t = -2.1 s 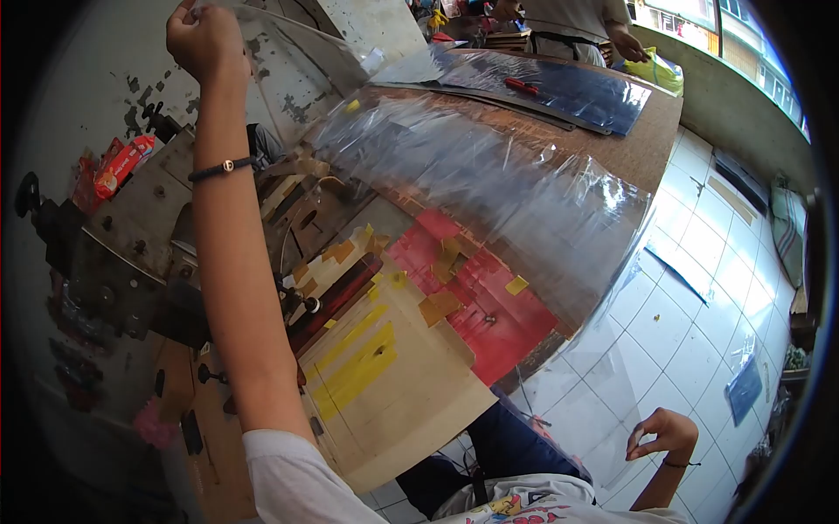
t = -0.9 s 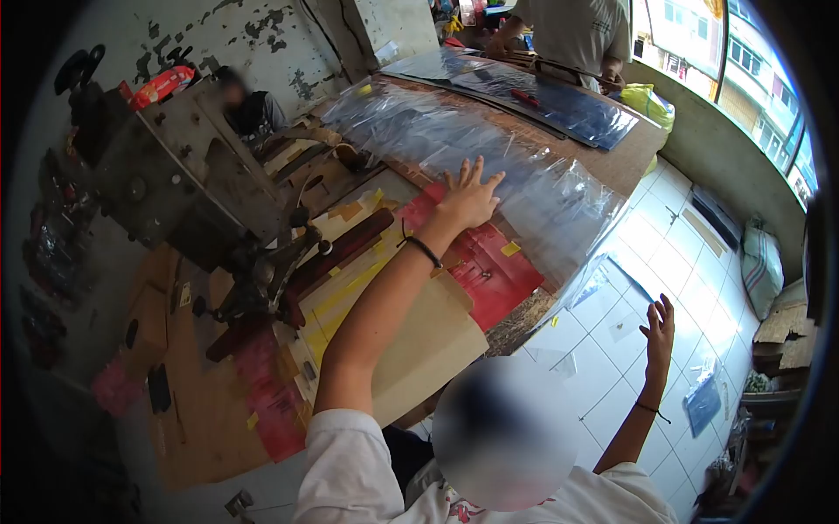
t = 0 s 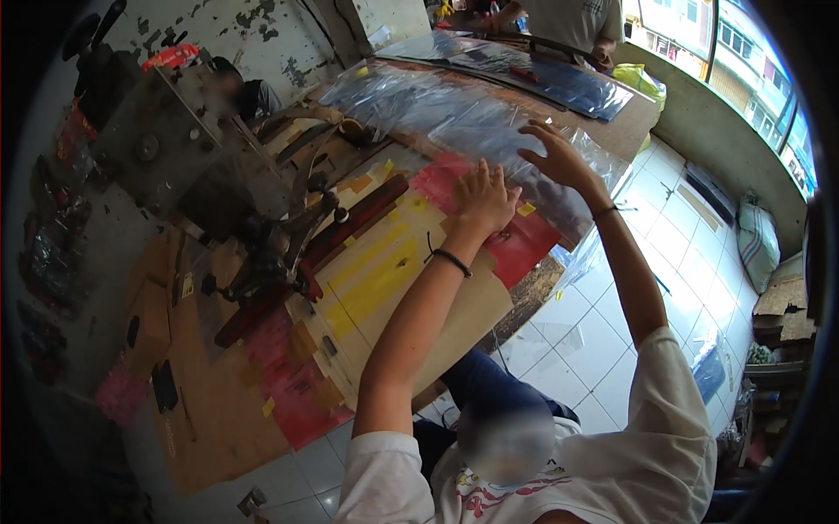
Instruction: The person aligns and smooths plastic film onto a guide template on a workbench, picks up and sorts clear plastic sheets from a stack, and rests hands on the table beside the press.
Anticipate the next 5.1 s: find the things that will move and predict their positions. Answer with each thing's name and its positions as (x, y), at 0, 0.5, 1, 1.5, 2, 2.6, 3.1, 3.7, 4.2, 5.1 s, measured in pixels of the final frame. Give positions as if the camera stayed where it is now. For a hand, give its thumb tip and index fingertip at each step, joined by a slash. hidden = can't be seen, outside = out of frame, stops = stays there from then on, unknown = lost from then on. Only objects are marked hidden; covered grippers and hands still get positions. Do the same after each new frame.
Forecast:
long clear plastic sheet: (478, 131) (483, 103) (467, 120) (483, 123) (488, 92) (467, 110) (461, 111) (469, 119) (463, 120) (463, 120)
right hand: (520, 152)/(521, 130) (488, 56)/(486, 54) (427, 85)/(437, 68) (451, 110)/(452, 100) (533, 29)/(516, 29) (457, 96)/(469, 66) (452, 100)/(458, 85) (452, 118)/(450, 111) stops

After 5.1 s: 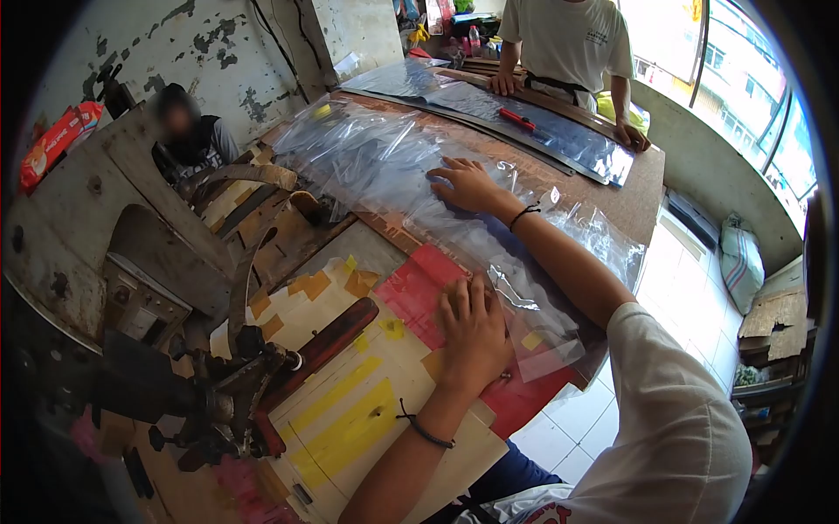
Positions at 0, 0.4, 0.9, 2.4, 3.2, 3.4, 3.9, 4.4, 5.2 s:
left hand: (518, 314)/(489, 290) (517, 316)/(490, 288) (518, 313)/(490, 289) (511, 303)/(504, 273) outside outside (155, 486)/(143, 498) (154, 480)/(143, 494) (158, 481)/(137, 494)
right hand: (433, 187)/(429, 175) (433, 188)/(429, 175) (434, 188)/(429, 174) (623, 316)/(617, 304) (521, 386)/(528, 359) stops

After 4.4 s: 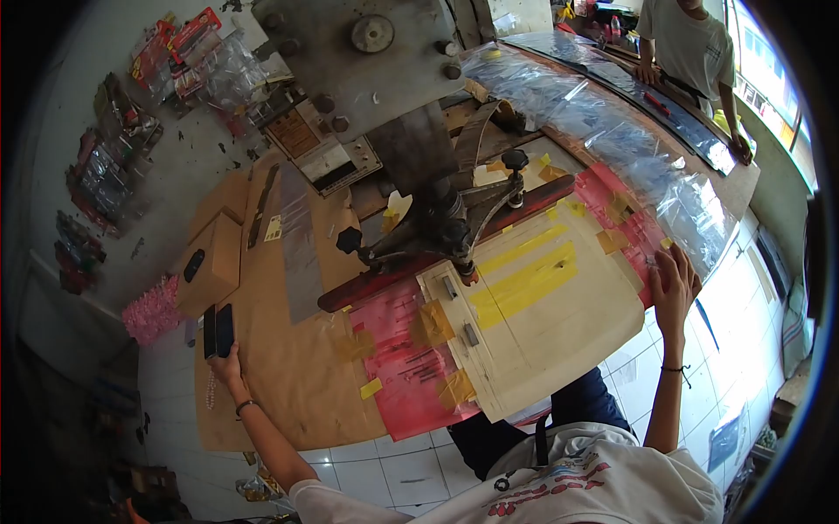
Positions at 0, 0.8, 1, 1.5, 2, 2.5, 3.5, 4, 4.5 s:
black smartphone: (224, 330) (224, 330) (223, 330) (223, 331) (224, 332) (232, 347) stops
left hand: (237, 342)/(212, 356) (242, 343)/(204, 356) (230, 339)/(203, 357) (236, 343)/(202, 357) (233, 345)/(205, 355) (240, 365)/(213, 370) (242, 340)/(224, 356) stops

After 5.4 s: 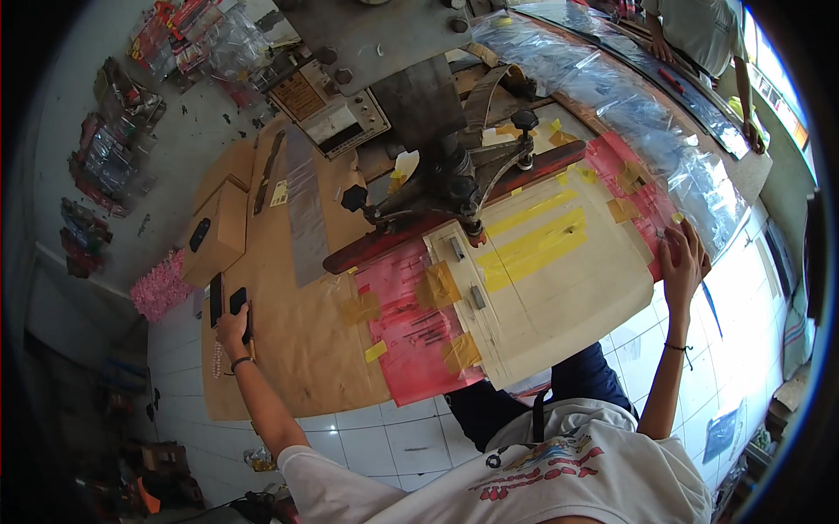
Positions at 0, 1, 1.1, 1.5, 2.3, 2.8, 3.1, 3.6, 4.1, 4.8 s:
black smartphone: (239, 309) (239, 316) (239, 316) (239, 317) (238, 315) (234, 314) (233, 314) (236, 313) (238, 290) (245, 286)
left hand: (247, 304)/(229, 318) (239, 338)/(225, 345) (240, 338)/(226, 344) (246, 339)/(231, 344) (250, 333)/(243, 339) (247, 333)/(223, 332) (245, 333)/(219, 330) (248, 332)/(229, 329) (247, 303)/(229, 318) (333, 332)/(313, 314)

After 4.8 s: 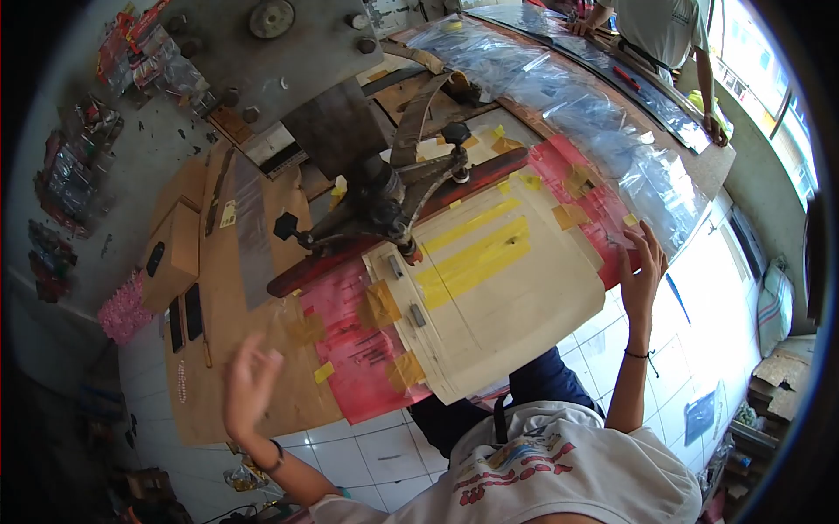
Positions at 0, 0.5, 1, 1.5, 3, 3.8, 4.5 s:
left hand: (279, 358)/(261, 339) (484, 438)/(484, 402) (493, 397)/(488, 377) (487, 398)/(481, 379) (478, 398)/(474, 379) stops
right hand: (624, 249)/(630, 234) (785, 365)/(790, 356) unknown

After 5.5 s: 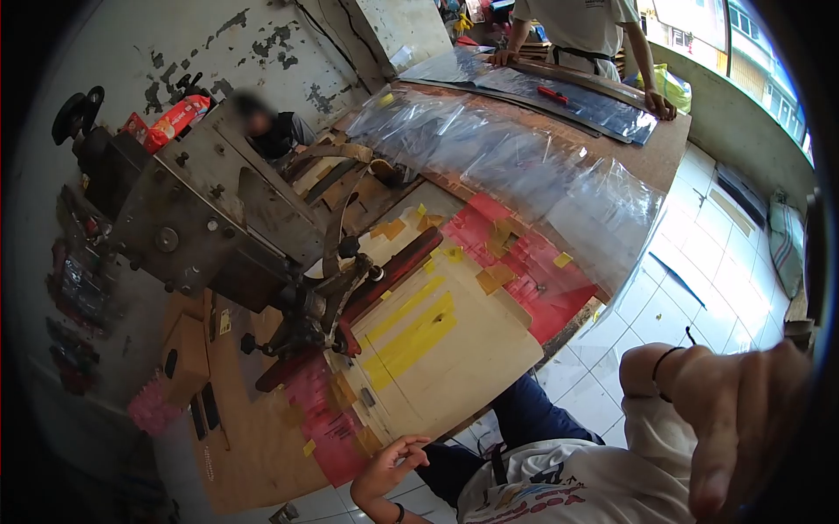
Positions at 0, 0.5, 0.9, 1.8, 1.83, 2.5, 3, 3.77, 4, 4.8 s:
left hand: (424, 455)/(429, 440) (424, 455)/(429, 440) (425, 456)/(429, 442) (425, 456)/(428, 442) (425, 456)/(429, 442) (423, 459)/(428, 444) (340, 472)/(343, 466) (245, 449)/(238, 447) (225, 431)/(215, 430) (211, 402)/(200, 407)

